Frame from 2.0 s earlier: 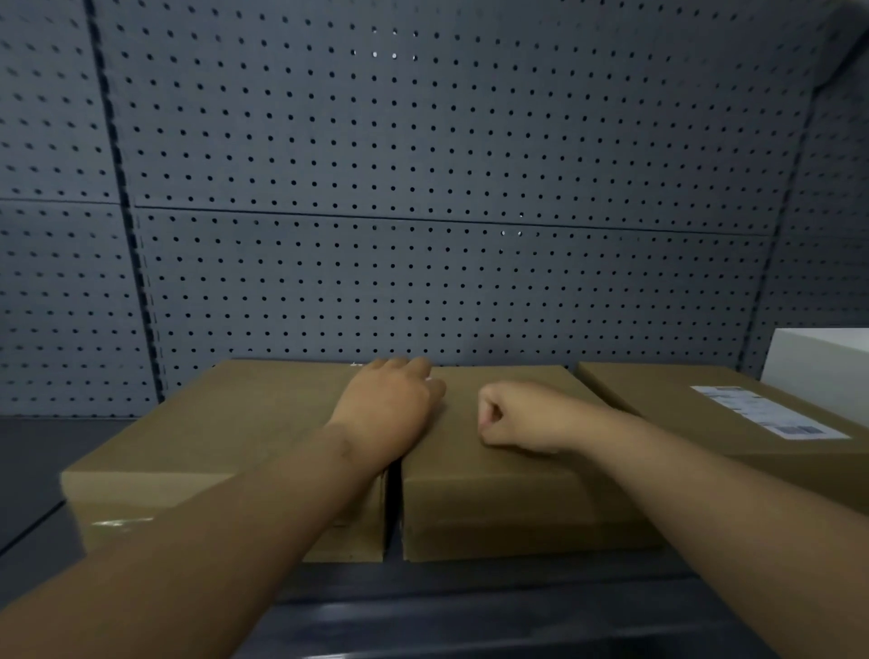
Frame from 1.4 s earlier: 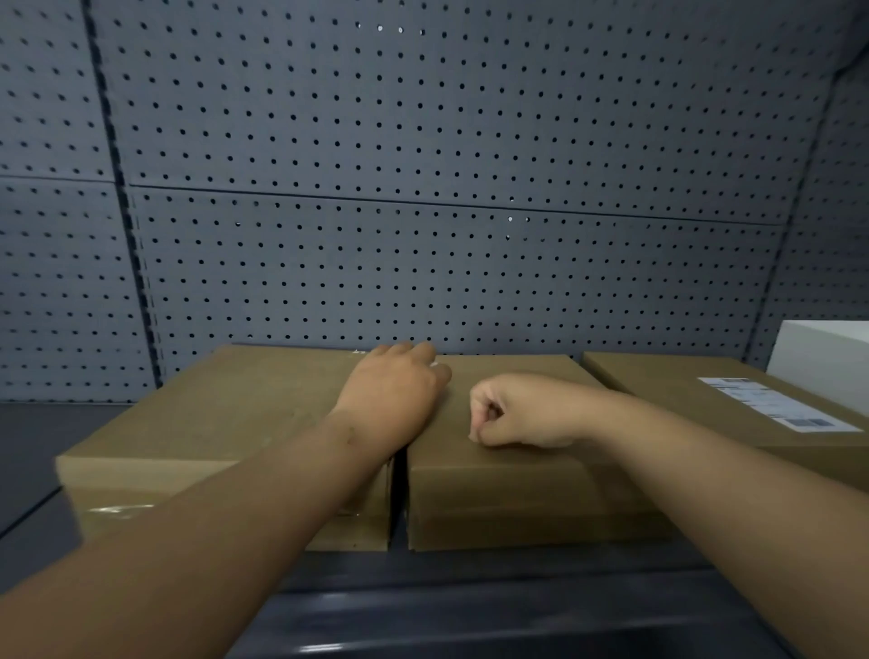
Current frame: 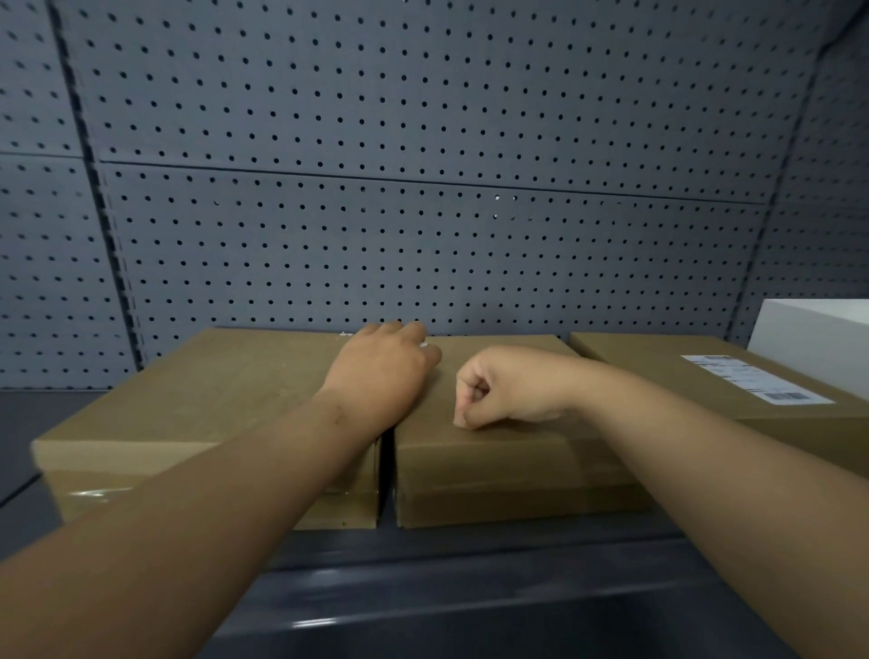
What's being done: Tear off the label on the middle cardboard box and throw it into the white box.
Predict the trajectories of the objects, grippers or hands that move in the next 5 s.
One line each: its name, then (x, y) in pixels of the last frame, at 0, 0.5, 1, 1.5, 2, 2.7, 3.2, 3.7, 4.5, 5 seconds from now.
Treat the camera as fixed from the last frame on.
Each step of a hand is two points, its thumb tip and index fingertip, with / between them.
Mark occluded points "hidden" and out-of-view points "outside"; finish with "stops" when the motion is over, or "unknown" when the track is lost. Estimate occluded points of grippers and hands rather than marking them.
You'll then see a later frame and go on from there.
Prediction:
left hand: (422, 351)/(428, 348) (423, 350)/(427, 347) (423, 350)/(425, 349) (420, 352)/(424, 349) (421, 352)/(423, 348) (416, 350)/(419, 347) (407, 347)/(413, 344) (402, 344)/(411, 342) stops
right hand: (455, 416)/(455, 421) (457, 417)/(460, 418) (463, 416)/(470, 413) (465, 420)/(470, 414) (461, 422)/(465, 416) (465, 408)/(467, 411) (451, 396)/(449, 398) (460, 359)/(470, 369) (478, 399)/(480, 408) (486, 412)/(486, 422)

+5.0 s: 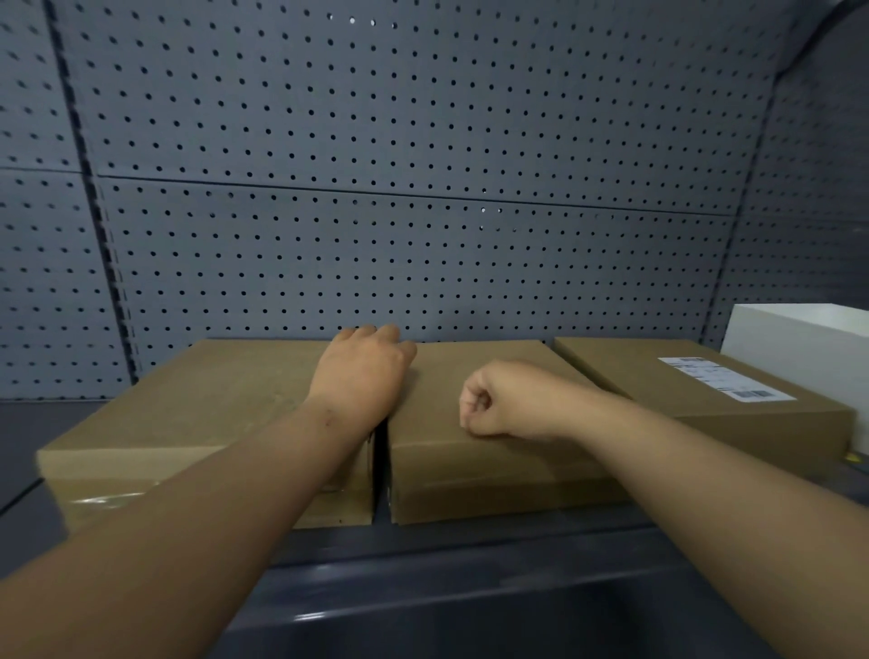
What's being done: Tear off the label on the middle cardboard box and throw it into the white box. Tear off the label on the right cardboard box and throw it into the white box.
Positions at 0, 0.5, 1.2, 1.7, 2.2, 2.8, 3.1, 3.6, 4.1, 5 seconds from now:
left hand: (392, 351)/(400, 354) (432, 336)/(438, 347) (782, 284)/(785, 286) outside outside outside outside outside outside outside
right hand: (475, 413)/(475, 423) (527, 365)/(530, 379) outside outside outside outside outside outside outside outside

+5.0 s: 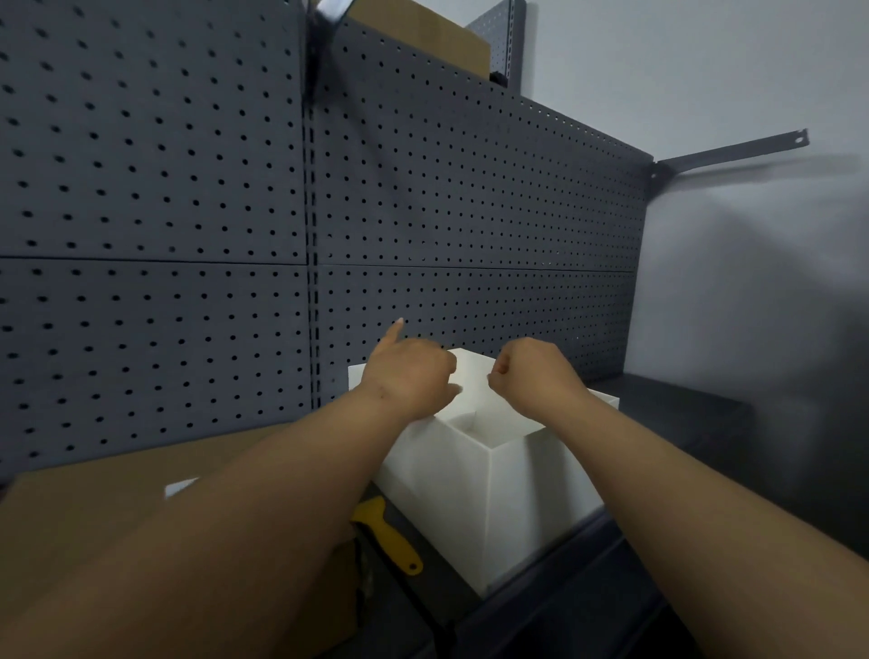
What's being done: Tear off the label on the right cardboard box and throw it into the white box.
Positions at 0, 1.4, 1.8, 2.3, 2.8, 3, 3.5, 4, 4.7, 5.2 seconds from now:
white shipping label with barcodes: (178, 486) (178, 486) (178, 486) (178, 486) (178, 486) (178, 486) (178, 486) (217, 524) (204, 530) (192, 545)
left hand: (459, 377)/(447, 365) outside (107, 492)/(95, 491) (142, 511)/(128, 505) (146, 512)/(128, 510) (146, 511)/(128, 510) (147, 513)/(132, 510) (148, 515)/(138, 510) (156, 521)/(147, 511) (156, 522)/(143, 514)
right hand: (503, 374)/(504, 386) (117, 481)/(120, 497) (267, 441)/(259, 455) (282, 444)/(275, 458) (270, 452)/(268, 473) (262, 449)/(265, 463) (271, 454)/(265, 461) (232, 471)/(242, 470) (203, 469)/(242, 474) (192, 492)/(193, 501)

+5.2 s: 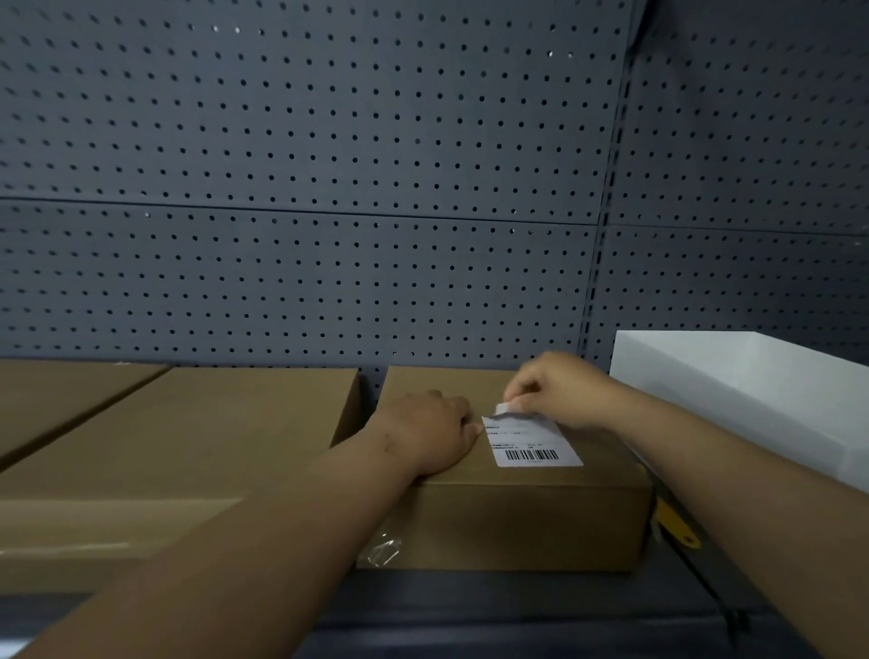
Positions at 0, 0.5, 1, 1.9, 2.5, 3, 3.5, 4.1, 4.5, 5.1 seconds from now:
white shipping label with barcodes: (530, 438) (515, 443) (586, 361) (466, 322) (362, 332) (384, 338) stops
left hand: (481, 417)/(465, 410) (479, 413)/(466, 409) (477, 418)/(463, 412) (451, 319)/(471, 307) (466, 333)/(433, 347) (437, 342)/(453, 337) (433, 346)/(456, 334) (442, 340)/(463, 330) stops
right hand: (503, 403)/(500, 411) (486, 397)/(499, 405) (597, 328)/(580, 334) (476, 280)/(460, 275) (523, 393)/(528, 393) (528, 386)/(531, 385) (529, 397)/(538, 394) (536, 391)/(542, 401) (541, 389)/(548, 396) (528, 396)/(541, 398)

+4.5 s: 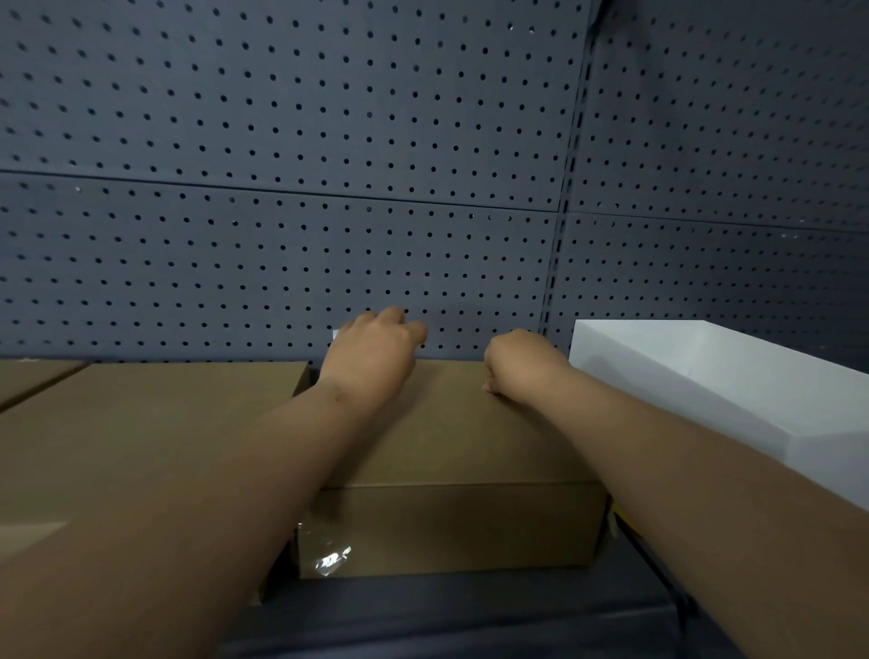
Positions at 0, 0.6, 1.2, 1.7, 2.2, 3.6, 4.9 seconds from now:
right hand: (500, 380)/(507, 387) (487, 387)/(500, 389) (487, 389)/(497, 384) (494, 384)/(508, 388) (490, 389)/(500, 381) (481, 389)/(498, 394) (490, 378)/(505, 383)

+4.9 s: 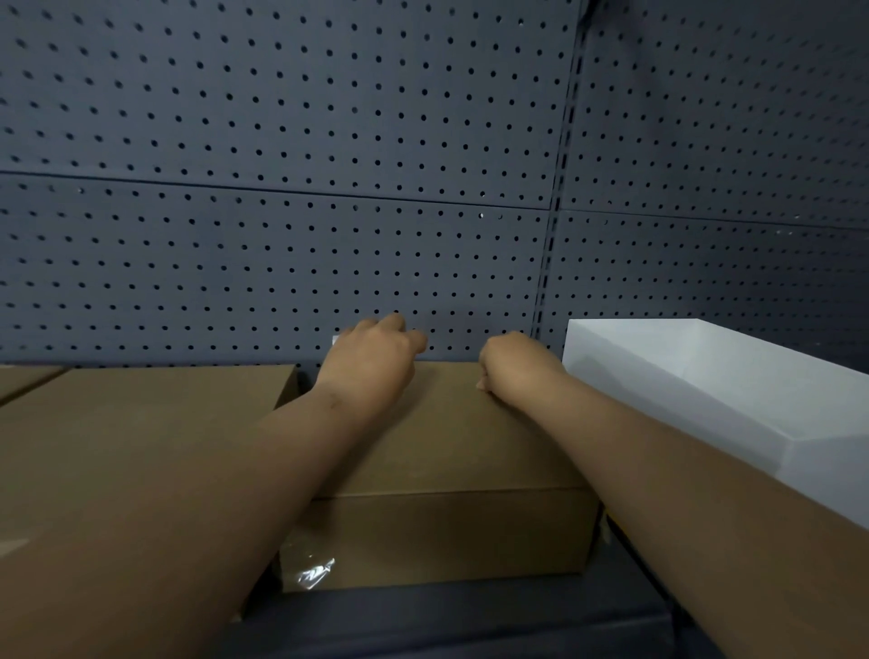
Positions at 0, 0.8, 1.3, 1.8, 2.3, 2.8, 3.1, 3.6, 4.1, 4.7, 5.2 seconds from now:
white shipping label with barcodes: (335, 340) (331, 340) (321, 340) (319, 338) (320, 339) (316, 339) (318, 344) (313, 360) (312, 364) (316, 362) (314, 355)
left hand: (397, 341)/(416, 333) (393, 341)/(412, 333) (387, 339)/(403, 334) (389, 341)/(395, 343) (389, 347)/(399, 347) (381, 352)/(391, 351) (387, 357)/(398, 356) (392, 372)/(397, 370) (391, 374)/(396, 372) (392, 372)/(399, 373) (388, 359)/(395, 358)
right hand: (482, 380)/(497, 386) (492, 383)/(489, 402) (470, 391)/(474, 409) (486, 375)/(486, 381) (431, 396)/(430, 405) (484, 393)/(486, 408) (465, 413)/(471, 425) (475, 430)/(485, 446) (493, 430)/(507, 449) (520, 414)/(529, 426) (477, 403)/(490, 417)

